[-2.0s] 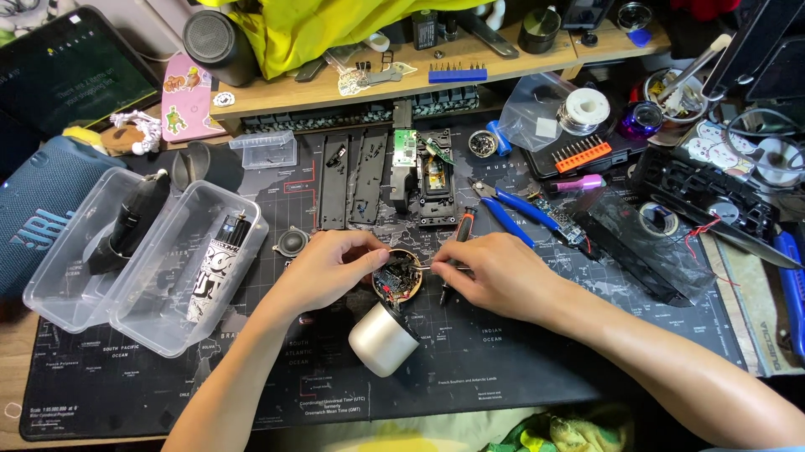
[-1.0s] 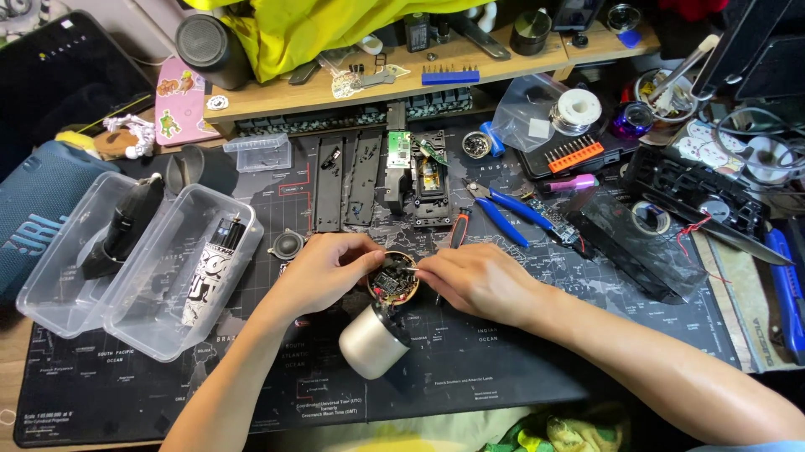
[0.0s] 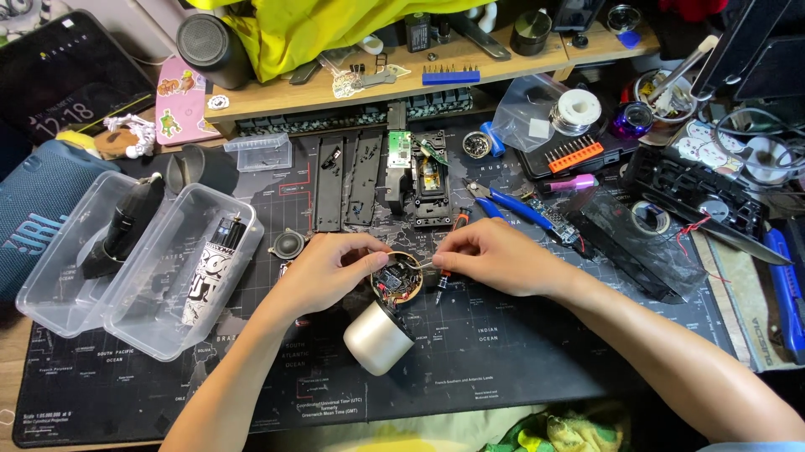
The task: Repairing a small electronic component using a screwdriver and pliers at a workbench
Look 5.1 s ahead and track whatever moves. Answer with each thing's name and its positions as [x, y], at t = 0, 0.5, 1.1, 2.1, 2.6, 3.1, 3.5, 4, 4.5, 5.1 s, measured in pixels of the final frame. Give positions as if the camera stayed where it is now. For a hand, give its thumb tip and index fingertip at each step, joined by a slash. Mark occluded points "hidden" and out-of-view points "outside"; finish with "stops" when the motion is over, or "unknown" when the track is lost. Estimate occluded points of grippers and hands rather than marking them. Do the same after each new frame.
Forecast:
metal tweezers: [430, 262] [437, 262] [463, 243] [443, 247] [432, 228] [422, 251] [423, 238] [424, 233] [436, 250] [464, 250]
left hand: [385, 254]/[391, 258] [383, 254]/[390, 258] [383, 254]/[388, 257] [377, 242]/[364, 256] [398, 269]/[394, 262] [386, 253]/[385, 250] [367, 235]/[363, 239] [355, 236]/[357, 233] [382, 263]/[384, 253] [391, 269]/[397, 259]
right hand: [435, 260]/[435, 272] [445, 261]/[443, 266] [456, 250]/[448, 245] [441, 254]/[434, 247] [451, 232]/[424, 225] [444, 274]/[416, 274] [449, 264]/[417, 257] [452, 252]/[422, 250] [442, 257]/[419, 240] [442, 256]/[445, 249]

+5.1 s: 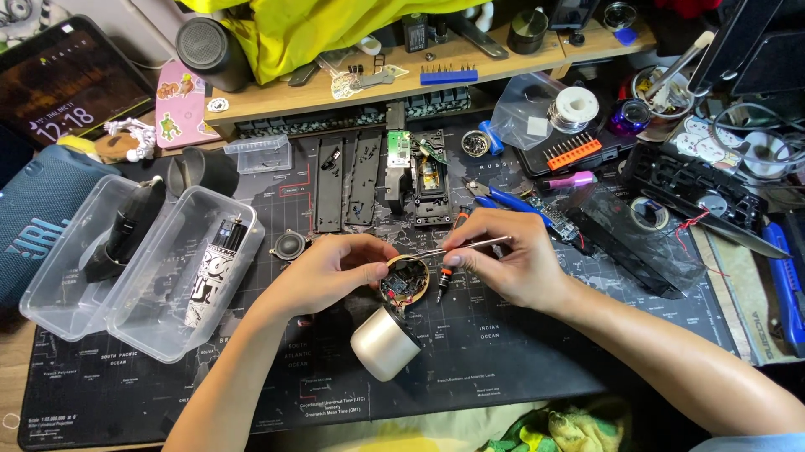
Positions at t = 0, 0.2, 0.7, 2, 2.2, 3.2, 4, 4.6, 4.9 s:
round gold speaker base with circuit board: [405, 280] [406, 281] [405, 281] [402, 280] [402, 279] [408, 278] [414, 322] [417, 283] [423, 291]
silver cylindrical speaker shell: [385, 345] [384, 344] [386, 344] [384, 345] [386, 345] [382, 342] [394, 364] [387, 346] [387, 348]
metal tweezers: [463, 247] [478, 240] [449, 272] [433, 259] stops
orange and black precision screwdriver: [450, 257] [450, 257] hidden [457, 262] [454, 275] hidden [458, 282] [541, 184] [541, 172]
left hand: [391, 268]/[397, 258] [392, 269]/[401, 258] [389, 271]/[403, 260] [388, 270]/[410, 257] [389, 269]/[412, 256] [392, 267]/[413, 252] [393, 343]/[406, 328] [391, 286]/[409, 261] [401, 291]/[418, 268]
right hand: [441, 254]/[444, 247] [447, 235]/[440, 232] [449, 252]/[429, 250] [448, 260]/[455, 254] [447, 280]/[453, 282] [431, 277]/[432, 272] [435, 353]/[441, 306] [550, 175]/[545, 145] [541, 150]/[535, 129]

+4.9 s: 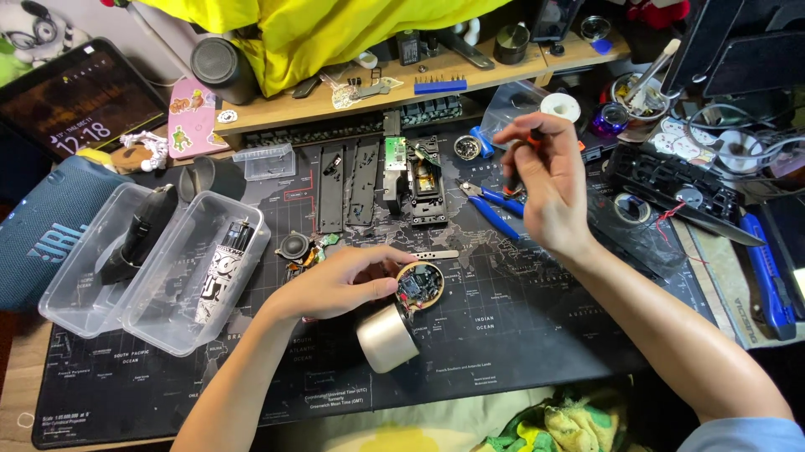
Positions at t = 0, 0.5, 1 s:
orange and black precision screwdriver: [523, 166] [482, 187] [478, 192]
left hand: [400, 283]/[416, 262] [396, 280]/[411, 258] [419, 241]/[427, 222]
right hand: [523, 148]/[517, 129] [481, 174]/[494, 169] [468, 185]/[484, 180]

